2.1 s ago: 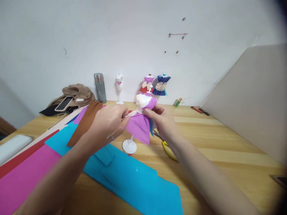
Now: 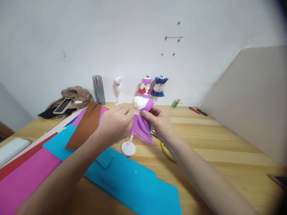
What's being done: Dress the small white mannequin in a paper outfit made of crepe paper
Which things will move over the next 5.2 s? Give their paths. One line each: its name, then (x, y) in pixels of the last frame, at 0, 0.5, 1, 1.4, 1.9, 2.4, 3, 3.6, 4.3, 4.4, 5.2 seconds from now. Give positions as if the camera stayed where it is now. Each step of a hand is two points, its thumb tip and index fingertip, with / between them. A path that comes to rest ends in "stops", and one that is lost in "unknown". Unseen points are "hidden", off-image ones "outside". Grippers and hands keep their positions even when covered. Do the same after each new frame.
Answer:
cream crepe paper strip: (135, 113) (133, 116) (131, 118) (133, 118) (130, 119) (129, 122) (130, 121) (129, 120) (127, 121) (127, 121) (132, 119)
left hand: (129, 116)/(126, 122) (125, 119)/(125, 121) (125, 123)/(122, 126) (127, 127)/(125, 133) (132, 121)/(132, 113) (135, 140)/(137, 123) (136, 126)/(136, 120) (127, 125)/(119, 126) (126, 126)/(115, 129) (127, 127)/(116, 130) (140, 129)/(136, 123)

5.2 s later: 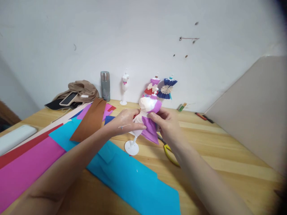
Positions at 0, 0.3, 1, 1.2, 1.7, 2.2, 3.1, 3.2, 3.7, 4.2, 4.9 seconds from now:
small white mannequin in multicolored paper dress: (142, 120) (141, 122) (136, 119) (135, 120) (135, 121) (136, 124) (138, 125) (138, 124) (139, 122) (137, 117) (137, 120)
cream crepe paper strip: (139, 118) (140, 116) (138, 113) (138, 114) (138, 115) (138, 121) (140, 120) (140, 119) (141, 116) (146, 110) (142, 113)
left hand: (147, 128)/(142, 122) (149, 123)/(147, 117) (142, 118)/(139, 115) (142, 119)/(140, 115) (140, 119)/(140, 115) (138, 124)/(140, 118) (143, 123)/(141, 120) (142, 123)/(140, 119) (144, 121)/(140, 120) (147, 115)/(142, 111) (146, 115)/(140, 114)
right hand: (147, 113)/(147, 113) (145, 114)/(143, 110) (143, 117)/(143, 117) (143, 119)/(143, 120) (143, 122)/(143, 122) (139, 125)/(145, 128) (144, 121)/(149, 127) (142, 120)/(147, 125) (141, 118)/(147, 121) (147, 111)/(148, 116) (143, 116)/(143, 115)

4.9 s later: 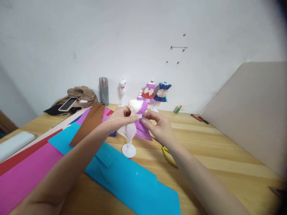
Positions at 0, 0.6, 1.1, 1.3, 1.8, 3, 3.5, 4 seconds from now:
small white mannequin in multicolored paper dress: (135, 123) (126, 114) (131, 123) (133, 127) (146, 128) (142, 124) (142, 125) (146, 123)
cream crepe paper strip: (140, 116) (142, 110) (137, 115) (142, 132) (144, 137) (135, 122) stops
left hand: (143, 118)/(138, 117) (134, 106)/(129, 108) unknown
right hand: (141, 119)/(140, 118) (145, 115)/(144, 114) (144, 118)/(137, 113) (145, 120)/(135, 114) (143, 123)/(147, 113) (142, 118)/(142, 109) (144, 119)/(141, 114) (169, 152)/(163, 145)

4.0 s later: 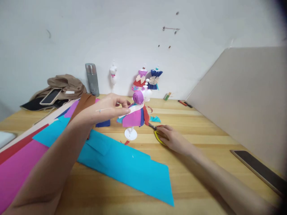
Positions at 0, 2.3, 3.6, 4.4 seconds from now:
scissors with red and yellow handles: (158, 132) (180, 152) (183, 144) (157, 133)
cream crepe paper strip: (131, 110) hidden (125, 111) (132, 109)
right hand: (160, 135)/(155, 130) (197, 156)/(169, 156) (195, 145)/(170, 145) (163, 133)/(146, 136)

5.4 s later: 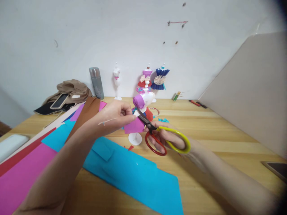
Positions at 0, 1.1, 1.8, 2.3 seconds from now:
scissors with red and yellow handles: (156, 131) (157, 131) (171, 146) (162, 147)
cream crepe paper strip: (135, 114) (135, 116) (149, 186) (162, 147)
left hand: (133, 119)/(126, 122) (134, 121)/(125, 124) (141, 182)/(130, 178) (160, 147)/(156, 152)
right hand: (161, 131)/(149, 137) (156, 133)/(150, 134) (168, 154)/(160, 143) (160, 139)/(157, 138)

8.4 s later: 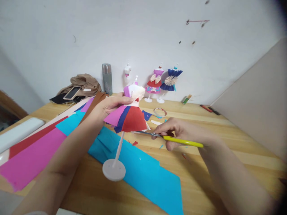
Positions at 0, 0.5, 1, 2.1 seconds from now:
small white mannequin in multicolored paper dress: (130, 115) (130, 115) (132, 119) (135, 122)
scissors with red and yellow handles: (164, 137) (173, 143) (175, 142) (170, 144)
left hand: (133, 102)/(140, 96) (132, 101)/(139, 96) (137, 107)/(144, 100) (141, 111)/(148, 104)
right hand: (164, 154)/(158, 145) (182, 168)/(157, 146) (185, 163)/(160, 149) (179, 166)/(161, 151)

